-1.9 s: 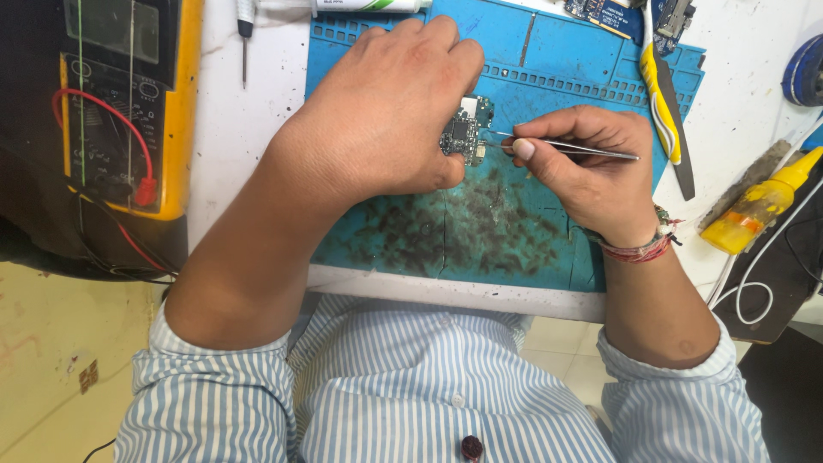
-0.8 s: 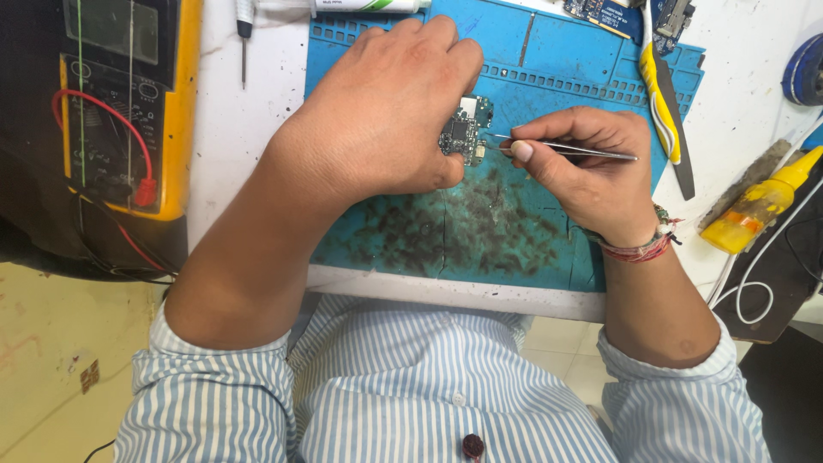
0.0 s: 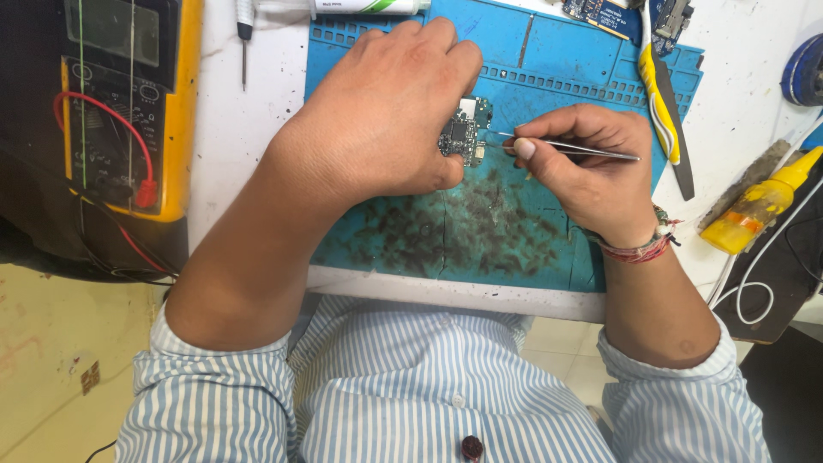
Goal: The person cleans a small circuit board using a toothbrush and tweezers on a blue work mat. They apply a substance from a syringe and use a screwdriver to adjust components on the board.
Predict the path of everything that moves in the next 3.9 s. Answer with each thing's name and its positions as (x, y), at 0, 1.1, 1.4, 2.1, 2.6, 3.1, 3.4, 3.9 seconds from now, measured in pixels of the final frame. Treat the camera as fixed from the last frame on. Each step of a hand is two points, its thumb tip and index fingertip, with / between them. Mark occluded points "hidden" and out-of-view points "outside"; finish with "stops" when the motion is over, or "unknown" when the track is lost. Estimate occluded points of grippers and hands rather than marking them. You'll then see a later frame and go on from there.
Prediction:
curved metal tweezers: (566, 147) (584, 134) (568, 146) stops
left hand: (447, 165)/(447, 85) (486, 78)/(445, 66) (459, 134)/(455, 94) stops
right hand: (527, 146)/(524, 136) (545, 130)/(551, 116) (527, 147)/(534, 139) stops

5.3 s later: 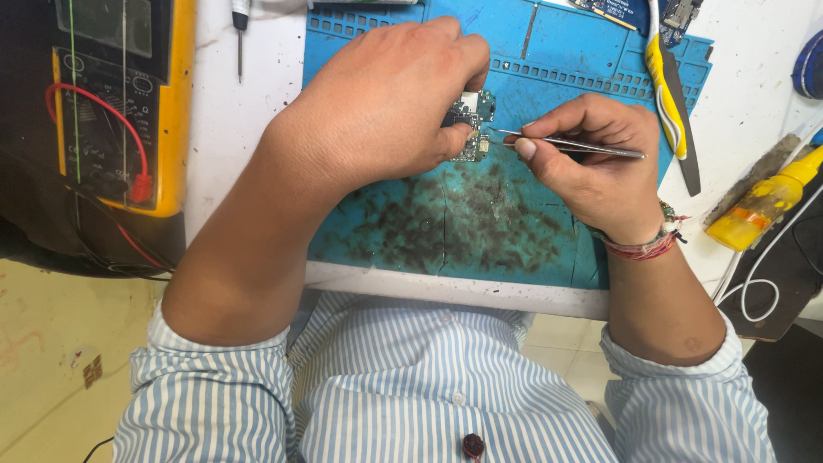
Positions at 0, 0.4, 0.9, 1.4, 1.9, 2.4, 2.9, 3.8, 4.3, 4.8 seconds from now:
small green circuit board: (467, 122) (467, 123) (468, 122) (468, 122) (466, 123) (468, 122) (478, 112) (471, 119) (490, 127) (477, 112)
curved metal tweezers: (570, 144) (572, 145) (570, 144) (572, 144) (571, 144) (568, 144) (586, 126) (631, 82) (624, 71) (623, 75)
left hand: (456, 135)/(459, 81) (456, 135)/(459, 83) (457, 135)/(458, 83) (459, 136)/(458, 84) (459, 137)/(459, 85) (459, 137)/(460, 84) (483, 129)/(482, 89) (501, 155)/(443, 94) (452, 160)/(498, 111) (421, 90)/(445, 27)
right hand: (526, 146)/(534, 139) (528, 145)/(535, 139) (528, 146)/(535, 138) (529, 143)/(537, 138) (527, 143)/(537, 137) (526, 144)/(534, 136) (547, 122)/(554, 108) (608, 70)/(604, 53) (591, 67)/(599, 34) (590, 68)/(597, 43)

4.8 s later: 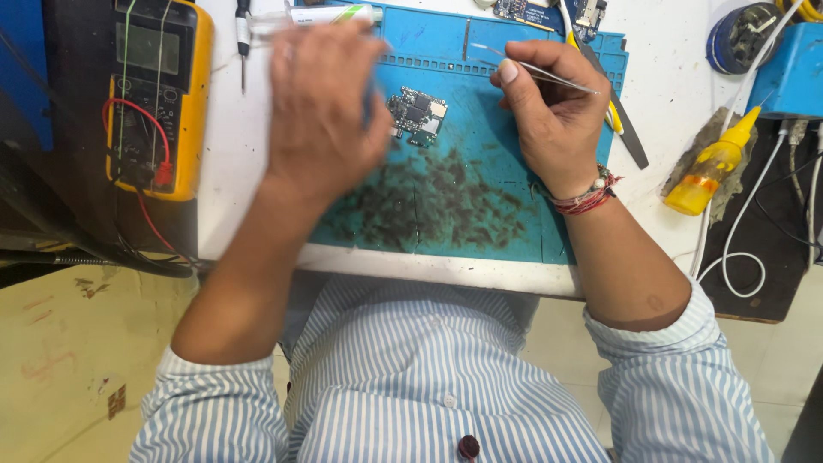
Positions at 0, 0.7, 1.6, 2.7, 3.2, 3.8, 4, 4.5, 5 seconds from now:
curved metal tweezers: (538, 72) (517, 77) (508, 81) (512, 83) (510, 109) (471, 145) stops
syringe with white and green label: (318, 15) (322, 36) (378, 66) (375, 66) (341, 56) (323, 52) stops
left hand: (369, 101)/(375, 50) (336, 55)/(307, 1) (384, 71)/(388, 45) (379, 69)/(379, 46) (386, 116)/(387, 88) (393, 145)/(388, 110) stops
right hand: (507, 69)/(510, 50) (486, 84)/(491, 60) (481, 90)/(486, 70) (484, 91)/(489, 72) (473, 114)/(479, 105) (444, 151)/(446, 137) stops

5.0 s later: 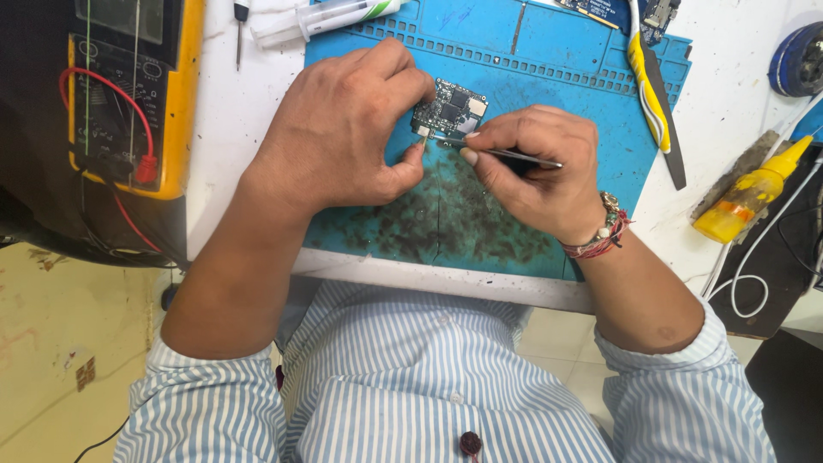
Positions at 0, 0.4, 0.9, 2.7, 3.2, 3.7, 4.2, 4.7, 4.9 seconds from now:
curved metal tweezers: (500, 152) (501, 152) (503, 147) (561, 67) stops
green soldering iron: hidden hidden hidden hidden hidden hidden (586, 144) (557, 163) (557, 165)

